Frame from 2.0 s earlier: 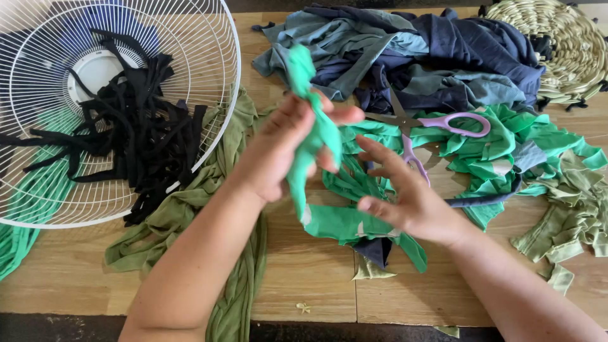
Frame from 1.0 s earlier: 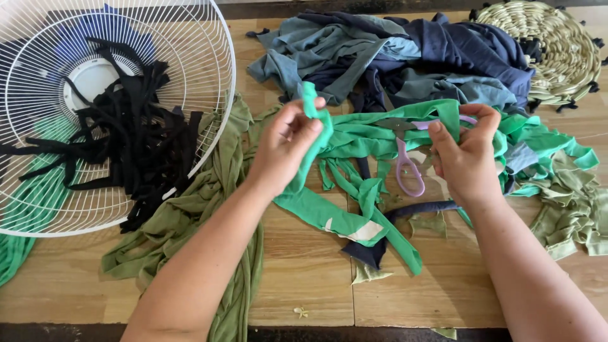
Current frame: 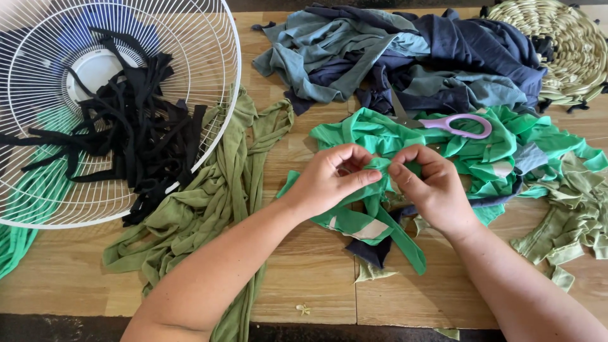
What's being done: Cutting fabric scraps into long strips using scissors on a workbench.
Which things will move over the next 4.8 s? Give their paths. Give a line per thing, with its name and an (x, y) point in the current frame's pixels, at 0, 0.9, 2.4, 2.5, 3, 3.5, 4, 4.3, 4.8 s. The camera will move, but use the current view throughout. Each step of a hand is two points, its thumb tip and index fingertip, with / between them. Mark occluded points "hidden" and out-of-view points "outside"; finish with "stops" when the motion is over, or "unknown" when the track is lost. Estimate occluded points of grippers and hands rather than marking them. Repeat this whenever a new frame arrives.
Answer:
green fabric strip with white patches: (372, 185) (368, 191) (371, 192) (371, 192) (370, 199) (373, 192) (374, 193) stops
left hand: (378, 177)/(374, 166) (372, 195)/(370, 185) (378, 177)/(374, 167) (376, 171)/(374, 170) (389, 178)/(383, 166) (380, 168)/(379, 157) (374, 174)/(366, 167) (381, 185)/(371, 179) (381, 176)/(359, 169)
right hand: (393, 167)/(392, 167) (384, 186)/(382, 153) (388, 171)/(385, 166) (396, 167)/(388, 166) (389, 168)/(381, 172) (404, 162)/(396, 159) (393, 172)/(393, 172) (385, 173)/(376, 156) (384, 170)/(379, 175)

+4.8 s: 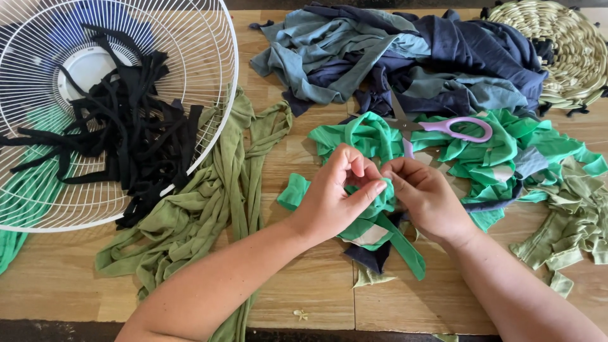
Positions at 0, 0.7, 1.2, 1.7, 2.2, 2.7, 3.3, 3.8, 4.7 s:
green fabric strip with white patches: (378, 199) (375, 199) (378, 194) (377, 193) (376, 193) (372, 198) (370, 181) (366, 166) (365, 171)
left hand: (381, 180)/(360, 173) (376, 175)/(355, 165) (383, 180)/(361, 164) (378, 174)/(359, 163) (379, 174)/(353, 163) (378, 170)/(360, 162) (392, 181)/(389, 136) (351, 163)/(341, 176) (356, 169)/(369, 190)
right hand: (385, 173)/(380, 178) (393, 186)/(384, 184) (392, 177)/(391, 171) (388, 177)/(398, 171) (390, 177)/(390, 176) (385, 178)/(384, 177) (390, 175)/(390, 171) (502, 124)/(498, 135) (423, 140)/(425, 138)

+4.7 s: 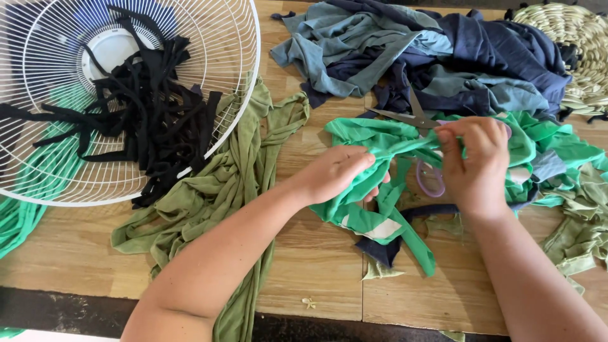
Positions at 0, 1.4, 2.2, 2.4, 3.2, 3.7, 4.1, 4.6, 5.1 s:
green fabric strip with white patches: (380, 161) (338, 138) (370, 135) (366, 213) (365, 199) (366, 191) (380, 189) (324, 104) (274, 114)
left hand: (372, 158)/(383, 181) (310, 98)/(322, 104) (350, 128)/(342, 129) (380, 167)/(382, 162) (385, 159)/(379, 154) (375, 145)/(348, 159) (385, 182)/(389, 174) (204, 47)/(207, 26) (92, 16)/outside
right hand: (441, 132)/(444, 131) (416, 151)/(417, 149) (481, 133)/(478, 125) (383, 185)/(388, 153) (390, 180)/(394, 143) (368, 232)/(394, 244) (370, 214)/(369, 174) (436, 159)/(426, 134) (422, 195)/(416, 188)

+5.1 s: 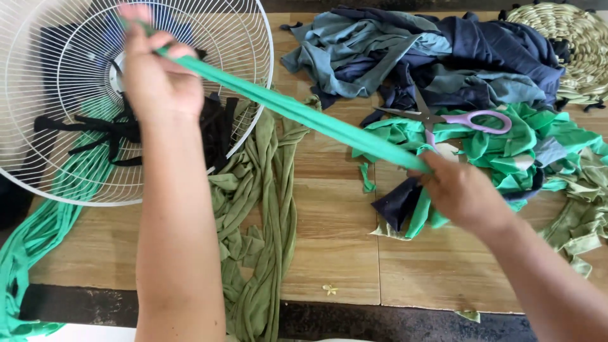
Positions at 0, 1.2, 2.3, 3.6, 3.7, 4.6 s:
green fabric strip with white patches: (285, 106) (258, 130) stops
plain green fabric loop strip: hidden hidden (382, 121) (398, 119) (403, 109) (422, 115)
left hand: (125, 24)/(131, 3) (281, 37)/(256, 25) (346, 112)/(350, 104) (326, 88)/(323, 78) (313, 80)/(311, 77) (334, 105)/(332, 89)
right hand: (425, 179)/(419, 172) (426, 147)/(416, 130) (457, 115)/(444, 106) (489, 163)/(432, 113) (517, 166)/(465, 91) (543, 67)/(541, 61)

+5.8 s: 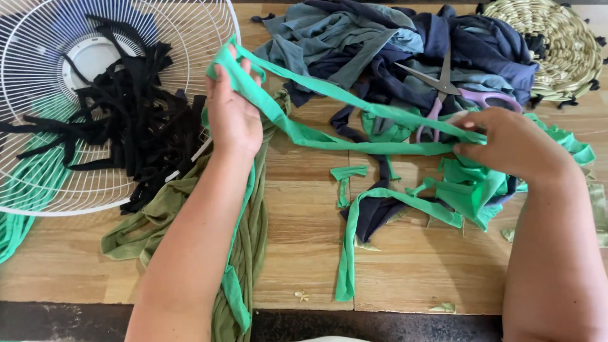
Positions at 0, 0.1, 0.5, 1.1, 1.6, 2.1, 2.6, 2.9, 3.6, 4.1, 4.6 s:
plain green fabric loop strip: (351, 128) (352, 129) (380, 155) (399, 181) (399, 180) (414, 178) (370, 176) (342, 171) (329, 182) (362, 183) (366, 186)
left hand: (217, 68)/(228, 50) (222, 72)/(231, 62) (272, 83)/(284, 79) (381, 152)/(378, 153) (388, 163)/(381, 144) (378, 161)/(363, 171) (354, 130)/(356, 113) (322, 105)/(319, 100) (351, 117)/(349, 115) (395, 166)/(380, 130) (381, 174)/(392, 145)
right hand: (466, 153)/(453, 131) (478, 130)/(475, 111) (495, 110)/(476, 70) (402, 149)/(398, 140) (418, 134)/(415, 130) (487, 88)/(490, 93) (399, 153)/(395, 118) (361, 182)/(363, 161) (386, 151)/(388, 119) (401, 127)/(394, 135) (425, 115)/(410, 123)

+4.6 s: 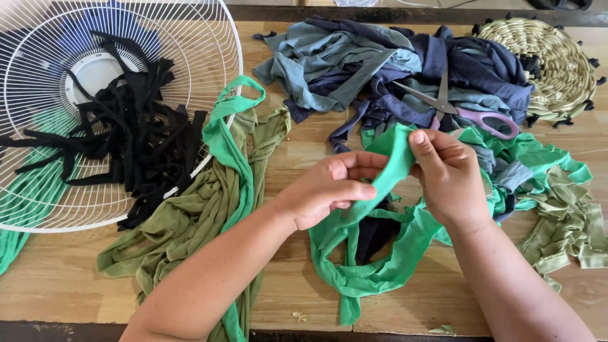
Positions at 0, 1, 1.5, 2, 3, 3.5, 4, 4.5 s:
plain green fabric loop strip: (361, 204) (355, 204) (324, 213) (321, 210) (340, 211) (322, 217) (309, 205) (313, 202)
purple-handled scissors: (448, 110) (448, 110) (441, 111) (448, 85) (432, 143) (428, 145) (362, 188) (357, 189)
left hand: (375, 194)/(386, 164) (376, 188)/(366, 173) (343, 151)/(346, 145) (329, 143)/(329, 135) (380, 187)/(372, 180) (357, 151)/(354, 159) (327, 116)/(326, 123) (320, 117)/(321, 125)
right hand: (418, 135)/(404, 143) (390, 148)/(391, 150) (469, 131)/(476, 123) (465, 119)/(440, 112) (387, 189)/(405, 176) (402, 184)/(404, 177) (364, 225)/(359, 220) (350, 227)/(355, 226)

